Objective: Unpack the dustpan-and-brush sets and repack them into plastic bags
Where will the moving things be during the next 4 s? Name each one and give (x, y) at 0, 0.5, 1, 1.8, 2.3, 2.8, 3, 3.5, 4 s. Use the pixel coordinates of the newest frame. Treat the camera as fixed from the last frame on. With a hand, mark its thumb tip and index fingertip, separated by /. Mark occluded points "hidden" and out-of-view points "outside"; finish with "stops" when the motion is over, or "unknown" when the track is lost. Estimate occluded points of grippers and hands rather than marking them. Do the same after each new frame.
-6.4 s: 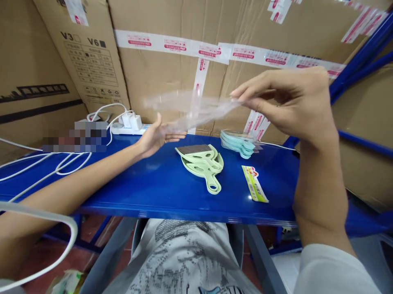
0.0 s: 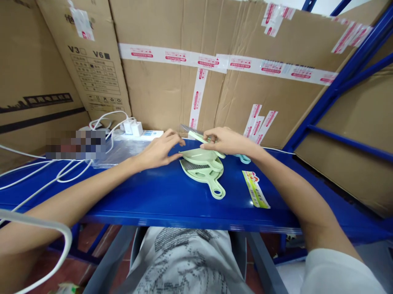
green hand brushes: (204, 141) (199, 165) (200, 168) (199, 159) (199, 150) (207, 133) (208, 130) stops
green dustpans: (203, 169) (199, 160) (194, 154) (197, 165) (195, 166) (200, 165) (201, 165) stops
left hand: (183, 155)/(184, 147) (177, 160)/(181, 158) (174, 158)/(181, 155) (182, 166)/(180, 165) (183, 167)/(180, 159) (188, 175)/(199, 165) (187, 170)/(192, 165) (187, 176)/(190, 171) (191, 172)/(192, 173)
right hand: (201, 148)/(205, 147) (201, 177)/(205, 176) (207, 181)/(205, 179) (198, 169)/(203, 164) (196, 164)/(205, 157) (200, 147)/(212, 145) (201, 145)/(214, 143) stops

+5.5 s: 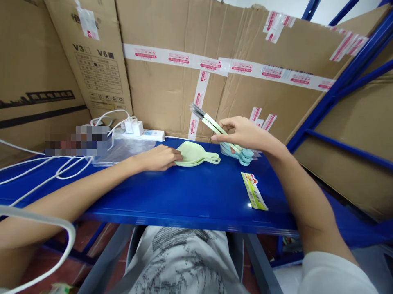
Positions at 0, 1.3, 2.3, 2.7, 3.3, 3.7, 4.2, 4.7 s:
green hand brushes: (214, 126) (210, 147) (209, 148) (205, 146) (205, 146) (205, 147) (209, 149) (209, 149)
green dustpans: (192, 154) (185, 144) (185, 142) stops
blue dustpan-and-brush set with bag: (236, 150) (236, 150) (236, 150) (236, 150) (236, 150) (236, 150) (236, 145) (239, 142)
left hand: (174, 162)/(176, 165) (181, 156)/(181, 158) (183, 159)/(184, 159) (180, 155)/(185, 150) (184, 156)/(187, 150) (184, 157)/(187, 149) (189, 160)/(192, 150) (184, 155)/(189, 148)
right hand: (210, 139)/(221, 139) (207, 153)/(209, 152) (209, 155)/(207, 154) (206, 155)/(205, 148) (205, 154)/(205, 149) (204, 153)/(205, 148) (240, 148)/(248, 144) (252, 145)/(253, 144)

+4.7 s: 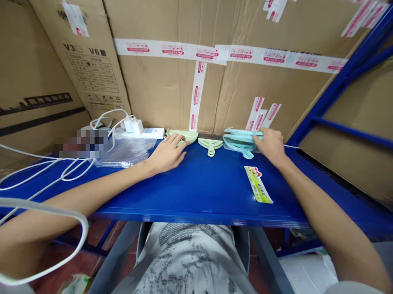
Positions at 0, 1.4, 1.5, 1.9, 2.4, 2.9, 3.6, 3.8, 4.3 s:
blue dustpan-and-brush set with bag: (241, 135) (221, 149) (221, 150) (221, 150) (220, 151) (219, 152) (218, 154) (218, 154) (220, 144)
yellow-green label card: hidden (204, 141) (204, 141) (204, 143) (205, 143) (204, 145) (197, 147) (193, 149) (175, 135)
left hand: (185, 151)/(189, 143) (183, 156)/(195, 148) (183, 154)/(195, 147) (185, 154)/(199, 147) (185, 168)/(202, 150) (189, 166)/(202, 151) (186, 161)/(199, 150) (185, 157)/(198, 149) (170, 134)/(171, 133)
right hand: (255, 136)/(257, 136) (245, 138)/(248, 133) (245, 139)/(248, 134) (243, 141)/(247, 134) (241, 141)/(245, 135) (240, 145)/(243, 136) (240, 146)/(242, 137) (239, 146)/(242, 137) (247, 136)/(251, 131)

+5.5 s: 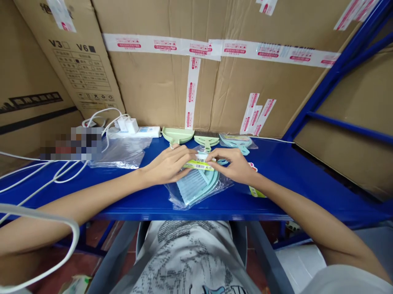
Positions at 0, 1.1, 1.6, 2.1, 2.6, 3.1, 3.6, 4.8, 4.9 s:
yellow-green label card: (257, 189) (257, 189) (257, 189) (257, 189) (257, 189) (257, 189) (257, 189) (260, 176) (259, 173)
yellow-green label card: (200, 162) (199, 153) (198, 158) (243, 139) (249, 162) (255, 176) (256, 177) (257, 172) (256, 170)
left hand: (191, 166)/(197, 159) (189, 154)/(191, 145) (193, 159)/(194, 149) (188, 149)/(187, 144) (186, 152)/(187, 147) (186, 154)/(188, 150) (186, 156)/(189, 151) (183, 157)/(189, 152) (183, 157)/(190, 152)
right hand: (208, 163)/(206, 162) (214, 156)/(211, 153) (210, 164)/(205, 163) (247, 149)/(256, 150) (257, 167)/(272, 169) (247, 165)/(263, 166) (245, 182)/(243, 166) (249, 178)/(240, 169) (244, 175)/(242, 167)

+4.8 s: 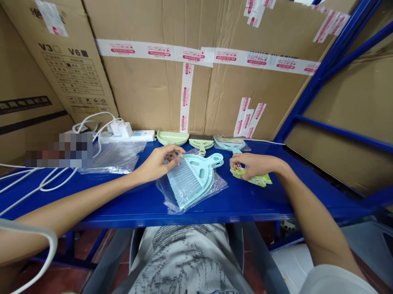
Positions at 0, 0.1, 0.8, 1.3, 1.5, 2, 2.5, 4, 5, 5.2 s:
yellow-green label card: (252, 176) (251, 174) (198, 155) (194, 166) (194, 165) (196, 164) (196, 163) (198, 158) stops
yellow-green label card: (251, 173) (249, 171) (201, 153) (198, 162) (198, 161) (198, 160) (198, 160) (200, 156) stops
left hand: (177, 160)/(184, 155) (177, 160)/(184, 155) (187, 167)/(189, 143) (184, 162)/(190, 156) (185, 162)/(189, 155) (185, 164)/(188, 156) (184, 164)/(187, 157) (185, 159)/(186, 156) (185, 159)/(190, 150) (186, 159)/(191, 150)
right hand: (243, 179)/(234, 170) (237, 176)/(236, 168) (213, 156)/(219, 154) (211, 163)/(203, 155) (212, 161)/(203, 155) (215, 157)/(207, 151) (213, 159)/(206, 153) (217, 154)/(212, 151) (212, 164)/(212, 153) (211, 165)/(212, 156)

